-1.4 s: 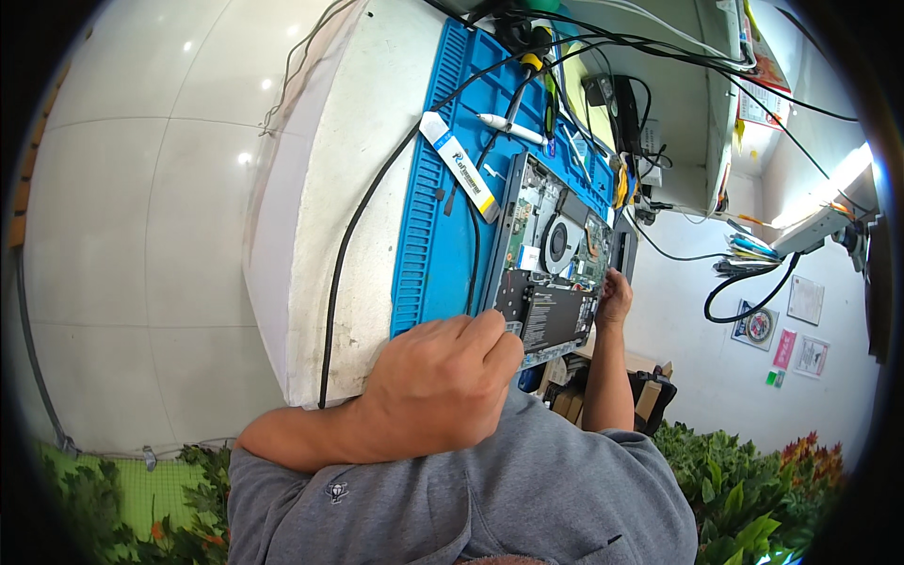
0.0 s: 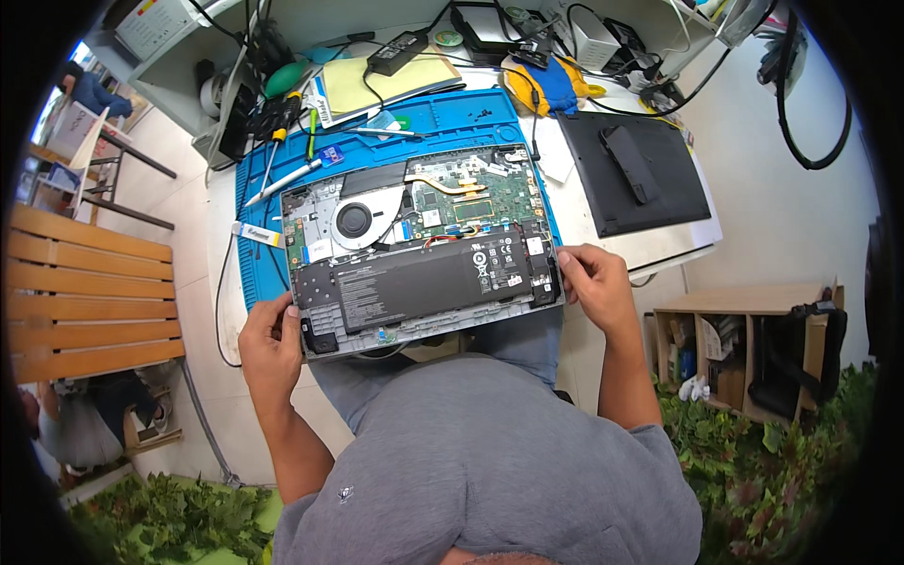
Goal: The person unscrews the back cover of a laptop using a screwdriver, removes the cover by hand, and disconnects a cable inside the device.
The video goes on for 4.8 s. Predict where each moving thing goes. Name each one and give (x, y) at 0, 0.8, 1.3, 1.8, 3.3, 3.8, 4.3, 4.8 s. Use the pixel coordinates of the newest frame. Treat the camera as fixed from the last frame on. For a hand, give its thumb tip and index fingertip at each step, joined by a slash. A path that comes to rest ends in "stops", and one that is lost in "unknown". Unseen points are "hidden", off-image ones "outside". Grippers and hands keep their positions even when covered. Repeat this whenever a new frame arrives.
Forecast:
silver laptop with back cover removed: (421, 251) (417, 246) (414, 250) (420, 247) (405, 174) (393, 182) (404, 171) (406, 172)
left hand: (291, 311)/(289, 295) (293, 305)/(292, 309) (298, 309)/(295, 315) (394, 342)/(413, 296) (329, 60)/(324, 41) (311, 77)/(309, 52) (303, 192)/(295, 172) (297, 187)/(291, 175)
right hand: (562, 255)/(554, 260) (558, 268)/(562, 262) (572, 267)/(559, 267) (572, 268)/(554, 262) (547, 298)/(545, 277) (575, 151)/(575, 125) (547, 136)/(543, 122) (545, 140)/(542, 127)

